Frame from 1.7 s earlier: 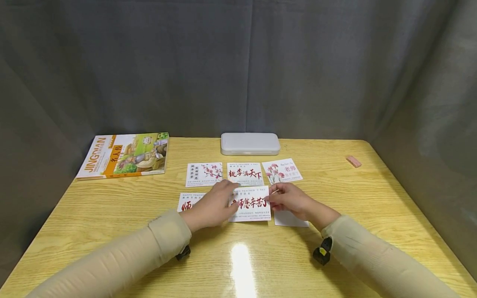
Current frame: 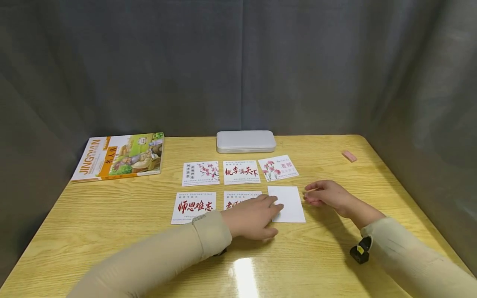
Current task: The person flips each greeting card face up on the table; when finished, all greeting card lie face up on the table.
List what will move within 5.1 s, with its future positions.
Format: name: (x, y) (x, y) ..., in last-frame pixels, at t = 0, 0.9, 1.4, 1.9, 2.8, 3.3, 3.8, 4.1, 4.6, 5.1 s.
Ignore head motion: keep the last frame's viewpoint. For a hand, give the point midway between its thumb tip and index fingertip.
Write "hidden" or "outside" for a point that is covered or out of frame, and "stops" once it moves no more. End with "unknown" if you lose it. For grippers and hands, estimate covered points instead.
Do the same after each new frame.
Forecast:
white greeting card with red calligraphy and blank back: (286, 204) (288, 202) (293, 189) (291, 183) (290, 179) (290, 191) (288, 189) (288, 186) (294, 198) (293, 200)
left hand: (278, 214) (293, 223) (279, 194) (273, 182) (272, 177) (269, 174) (268, 179) (266, 178) (284, 199) (290, 220)
right hand: (302, 190) (299, 191) (303, 183) (303, 178) (303, 177) (299, 182) (301, 181) (304, 181) (306, 188) (303, 191)

